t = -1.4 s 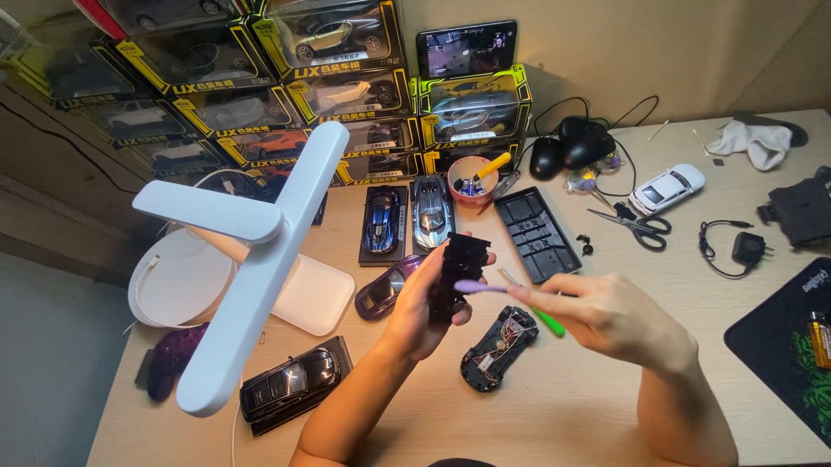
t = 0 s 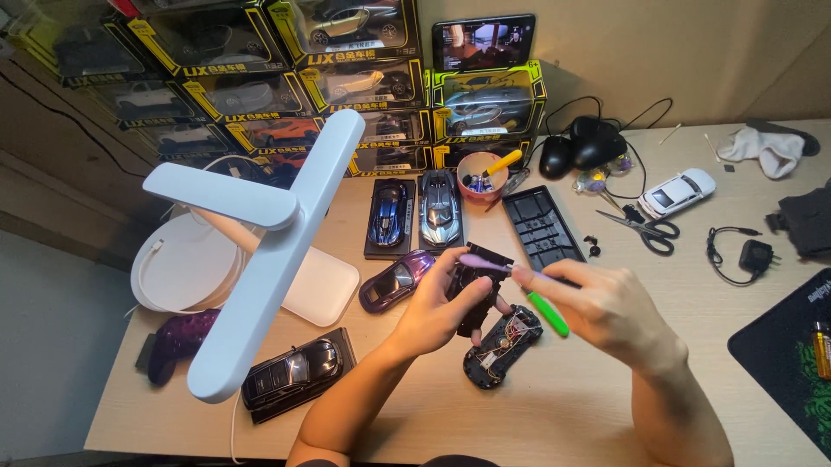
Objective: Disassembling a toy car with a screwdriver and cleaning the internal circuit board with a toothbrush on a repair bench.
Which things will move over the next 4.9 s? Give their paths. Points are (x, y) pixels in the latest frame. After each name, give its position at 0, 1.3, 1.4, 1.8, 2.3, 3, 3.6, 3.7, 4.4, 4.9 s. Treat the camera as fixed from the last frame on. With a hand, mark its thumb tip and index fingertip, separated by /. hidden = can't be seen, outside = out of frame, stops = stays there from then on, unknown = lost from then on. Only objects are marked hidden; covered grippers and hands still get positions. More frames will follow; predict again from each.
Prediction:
purple toothbrush: (522, 275) (528, 281) (534, 270) (528, 282) (524, 272) (523, 288) (513, 288) (510, 289) (518, 295) (521, 299)
black toy car interior piece: (476, 288) (468, 279) (472, 281) (468, 278) (466, 278) (458, 276) (461, 269) (458, 268) (453, 267) (469, 277)
left hand: (491, 282)/(488, 257) (460, 254)/(475, 258) (461, 254)/(478, 257) (457, 252)/(475, 253) (446, 246)/(478, 248) (433, 244)/(469, 246) (434, 249)/(466, 235) (432, 248)/(463, 234) (447, 252)/(463, 242) (463, 262)/(476, 253)
right hand: (551, 290)/(514, 283) (556, 301)/(523, 279) (561, 292)/(531, 272) (552, 305)/(521, 280) (539, 302)/(516, 289) (543, 302)/(518, 298) (543, 299)/(512, 295) (540, 301)/(507, 297) (545, 314)/(517, 293) (554, 318)/(522, 299)

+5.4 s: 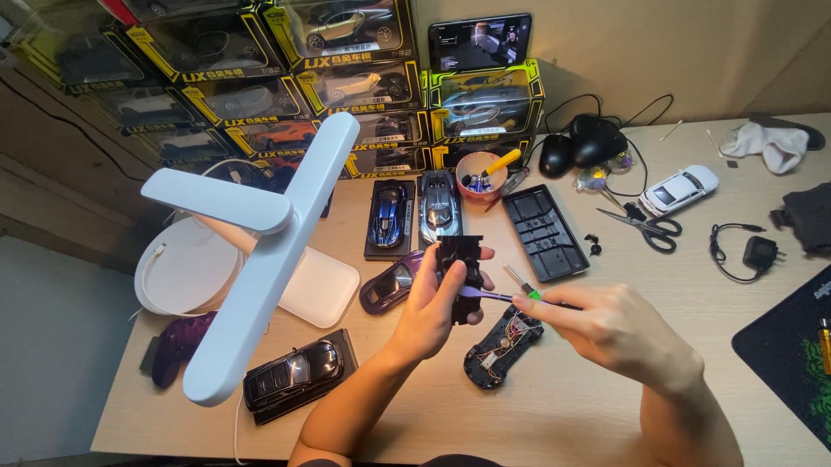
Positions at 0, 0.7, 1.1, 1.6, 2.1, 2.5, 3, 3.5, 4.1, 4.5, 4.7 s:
purple toothbrush: (522, 301) (526, 295) (521, 300) (526, 299) (529, 299) (532, 299) (560, 261) (533, 281) (526, 291) (531, 293) (516, 296)
black toy car interior piece: (460, 276) (453, 269) (461, 274) (456, 272) (455, 274) (453, 271) (471, 284) (462, 278) (467, 286) (463, 284) (476, 290)
left hand: (460, 262)/(469, 252) (468, 267)/(468, 249) (474, 271)/(472, 253) (481, 280)/(476, 251) (481, 281)/(477, 252) (473, 274)/(471, 252) (469, 270)/(480, 258) (464, 266)/(471, 260) (468, 272)/(472, 266) (465, 271)/(473, 265) (482, 278)/(486, 268)
right hand: (554, 319)/(521, 301) (563, 320)/(525, 299) (551, 319)/(516, 297) (562, 318)/(520, 296) (576, 318)/(527, 300) (571, 320)/(526, 299) (581, 294)/(561, 269) (556, 313)/(526, 282) (557, 320)/(525, 296) (560, 322)/(528, 297) (547, 325)/(515, 296)

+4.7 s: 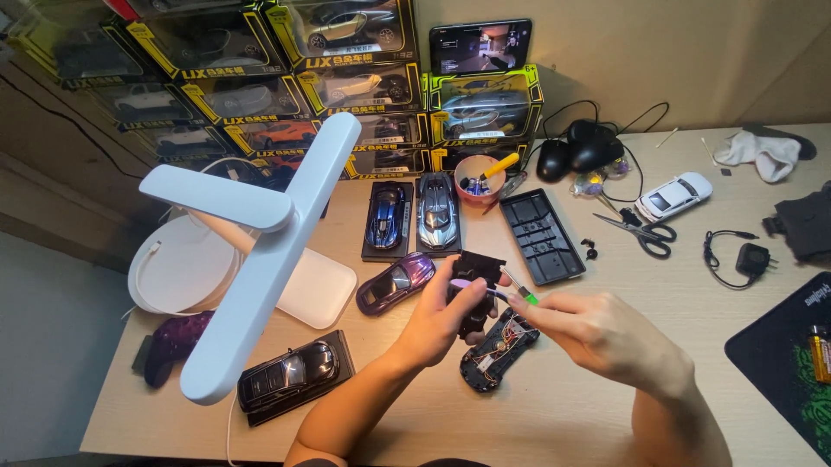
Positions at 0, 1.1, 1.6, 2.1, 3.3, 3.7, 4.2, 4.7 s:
purple toothbrush: (514, 300) (526, 312) (525, 297) (519, 295) (554, 280) (543, 280) stops
black toy car interior piece: (474, 293) (460, 286) (457, 287) (467, 293) (468, 296) (467, 295) (483, 303) (479, 305)
left hand: (480, 281)/(484, 272) (466, 277)/(472, 266) (467, 279)/(471, 267) (458, 280)/(480, 271) (460, 277)/(478, 280) (467, 277)/(481, 282) (479, 282)/(497, 282) (478, 287)/(492, 287)
right hand: (545, 328)/(512, 300) (557, 329)/(526, 307) (554, 319)/(523, 295) (538, 321)/(513, 301) (575, 310)/(557, 282) (566, 313)/(545, 282) stops

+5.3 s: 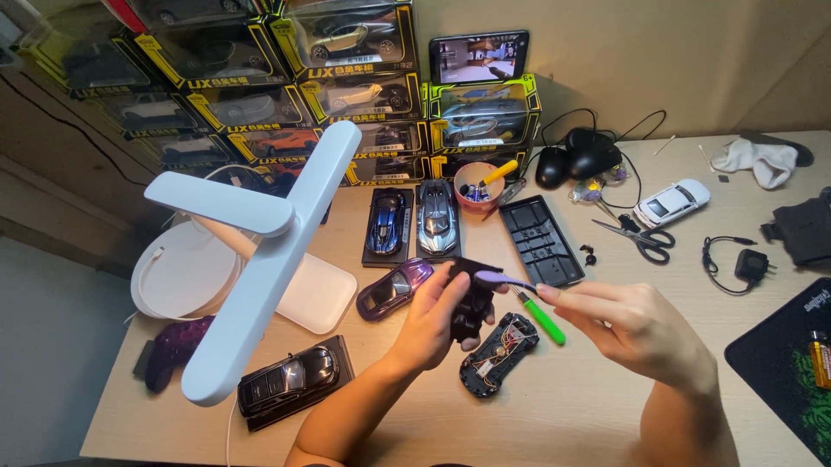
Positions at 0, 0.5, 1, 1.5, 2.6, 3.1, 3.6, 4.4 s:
purple toothbrush: (538, 291) (545, 275) (533, 278) (537, 269) (510, 311) (522, 313) (502, 281) (515, 281)
black toy car interior piece: (471, 298) (466, 275) (472, 276) (474, 277) (461, 282) (459, 281) (454, 278) (459, 263)
left hand: (464, 274)/(482, 272) (460, 274)/(474, 243) (483, 304)/(480, 244) (485, 310)/(483, 247) (462, 271)/(480, 246) (460, 266)/(477, 245) (449, 266)/(468, 238) (434, 248)/(456, 224)
right hand: (562, 317)/(540, 284) (562, 305)/(548, 271) (566, 302)/(535, 279) (564, 301)/(536, 276) (515, 356)/(506, 323) outside (536, 315)/(515, 281) (558, 305)/(534, 280)

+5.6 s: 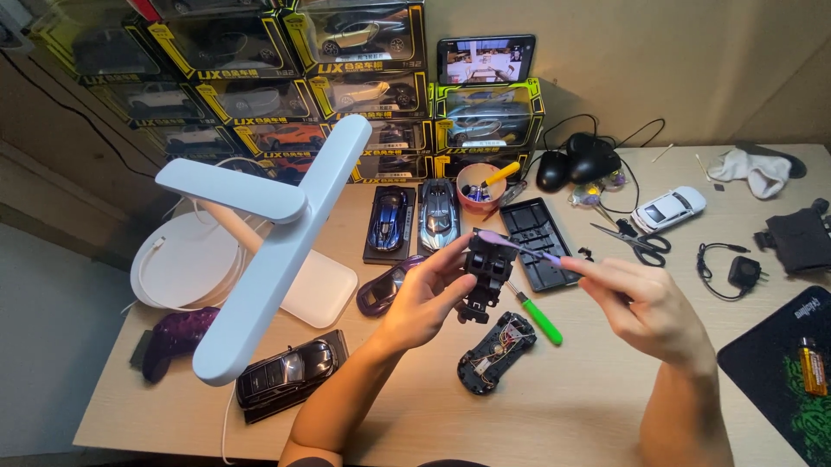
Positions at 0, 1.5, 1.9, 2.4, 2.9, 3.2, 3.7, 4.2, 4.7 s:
purple toothbrush: (545, 257) (677, 234) (672, 241) (582, 282) (550, 295) (591, 285) (628, 274) (615, 281) (617, 297)
black toy car interior piece: (484, 278) (457, 328) stops
toy car chassis with wires: (496, 353) (502, 348) (500, 346) (484, 271) (476, 270) (480, 281) (499, 336) (495, 340) (491, 349)
left hand: (471, 281)/(472, 235) (522, 389)/(498, 325) (494, 378)/(485, 331) (502, 314)/(468, 237) (484, 323)/(466, 241) (495, 334)/(482, 264) (506, 386)/(489, 314) (496, 371)/(476, 331) (431, 307)/(403, 276)
right hand: (582, 295)/(557, 271) (706, 275)/(702, 250) (701, 278)/(697, 253) (627, 314)/(602, 280) (594, 314)/(564, 290) (638, 310)/(614, 280) (672, 310)/(649, 276) (656, 318)/(630, 281) (653, 322)/(634, 299)

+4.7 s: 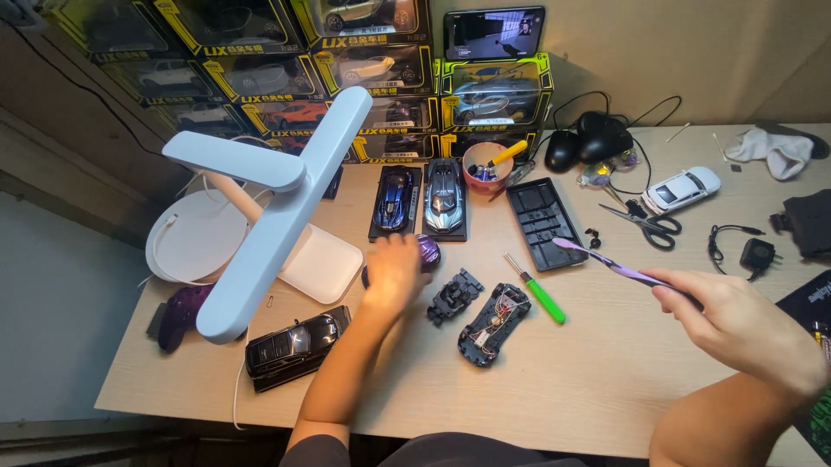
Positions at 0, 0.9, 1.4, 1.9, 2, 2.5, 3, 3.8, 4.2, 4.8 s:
purple toothbrush: (623, 270) (526, 249) (530, 266) (626, 305) (623, 307) (617, 309) (607, 315) (630, 327) stops
black toy car interior piece: (454, 297) (454, 297) (454, 297) (454, 297) (454, 297) (454, 297) (454, 297) (465, 281) (505, 310) (505, 318)
purple toy car body: (401, 263) (445, 226) (439, 224) (407, 254) (404, 265) (403, 278) stops
left hand: (437, 280)/(409, 250) (433, 217)/(463, 231) (431, 229)/(440, 219) (420, 265)/(397, 248) (417, 277)/(393, 256) (421, 290)/(395, 260) (437, 306)/(419, 279) (462, 309)/(456, 292) (492, 339)/(489, 323) (502, 345)/(495, 317)
right hand: (659, 295)/(641, 272) (559, 286)/(538, 254) (580, 291)/(545, 266) (649, 319)/(639, 310) (650, 327)/(642, 316) (636, 323)/(630, 311) (608, 326)/(602, 312) (558, 331)/(554, 326) (525, 337)/(503, 299) (517, 324)/(493, 307)

